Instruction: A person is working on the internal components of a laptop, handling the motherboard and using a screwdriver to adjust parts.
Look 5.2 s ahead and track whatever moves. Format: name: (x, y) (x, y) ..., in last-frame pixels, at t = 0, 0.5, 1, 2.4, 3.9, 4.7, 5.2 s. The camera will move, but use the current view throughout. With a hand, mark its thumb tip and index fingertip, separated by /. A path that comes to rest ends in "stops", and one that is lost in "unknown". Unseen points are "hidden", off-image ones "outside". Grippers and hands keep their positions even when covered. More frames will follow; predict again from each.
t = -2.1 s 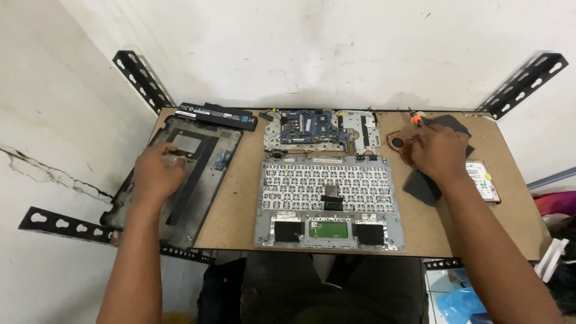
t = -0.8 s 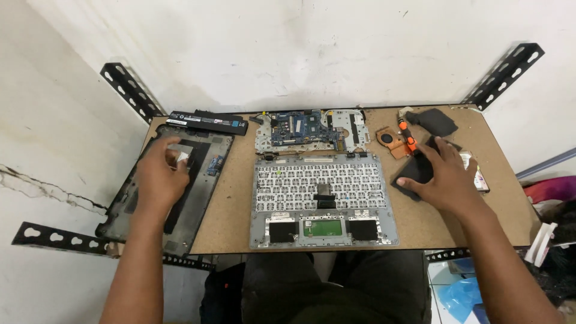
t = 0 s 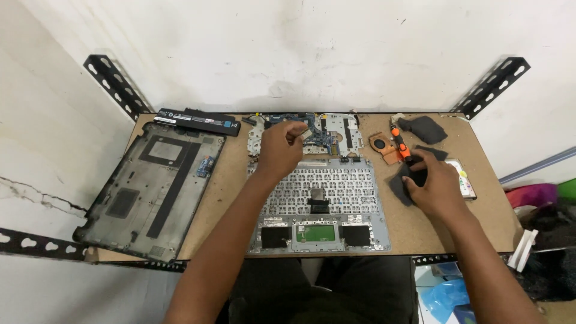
small silver circuit card: (305, 134) (294, 142) (317, 139) hidden (317, 142) stops
dark gray rectangular foam pad: (408, 180) (420, 166) (341, 129) (317, 146) (328, 131) (320, 132) (319, 131)
left hand: (300, 137)/(306, 125) (288, 143)/(296, 135) (312, 138)/(318, 126) (302, 134)/(308, 129) (317, 142)/(308, 131) (313, 141)/(310, 143) (320, 143)/(316, 145)
right hand: (405, 182)/(412, 152) (435, 153)/(431, 138) (358, 114)/(352, 114) (326, 137)/(323, 134) (320, 139)/(328, 131) (341, 128)/(325, 133) (318, 140)/(327, 134)

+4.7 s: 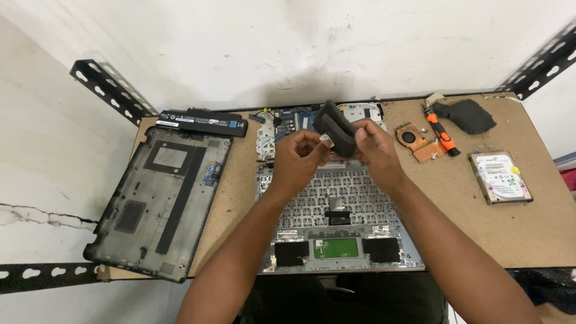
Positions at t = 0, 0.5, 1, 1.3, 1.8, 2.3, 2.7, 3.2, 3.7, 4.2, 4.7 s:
small silver circuit card: (327, 140) (329, 144) (333, 146) (334, 146) (331, 144) (332, 147) (332, 146) (329, 143) (329, 146) (334, 152) (334, 151)
dark gray rectangular foam pad: (336, 129) (335, 128) (340, 131) (342, 132) (342, 125) (343, 133) (343, 132) (344, 133) stops
left hand: (328, 143)/(325, 144) (336, 145)/(332, 147) (337, 150)/(336, 150) (337, 150)/(335, 151) (331, 145)/(331, 146) (334, 148)/(334, 148) (332, 147)/(333, 148) (329, 144)/(330, 146) (330, 146)/(332, 143) (327, 147)/(333, 145) (325, 145)/(334, 147)
right hand: (361, 128)/(342, 133) (334, 142)/(344, 133) (342, 139)/(350, 137) (344, 139)/(350, 137) (344, 138)/(352, 135) (341, 143)/(351, 143) (342, 142)/(350, 140) (345, 141)/(349, 128) (342, 144)/(347, 127) (345, 145)/(345, 133) (347, 145)/(348, 133)

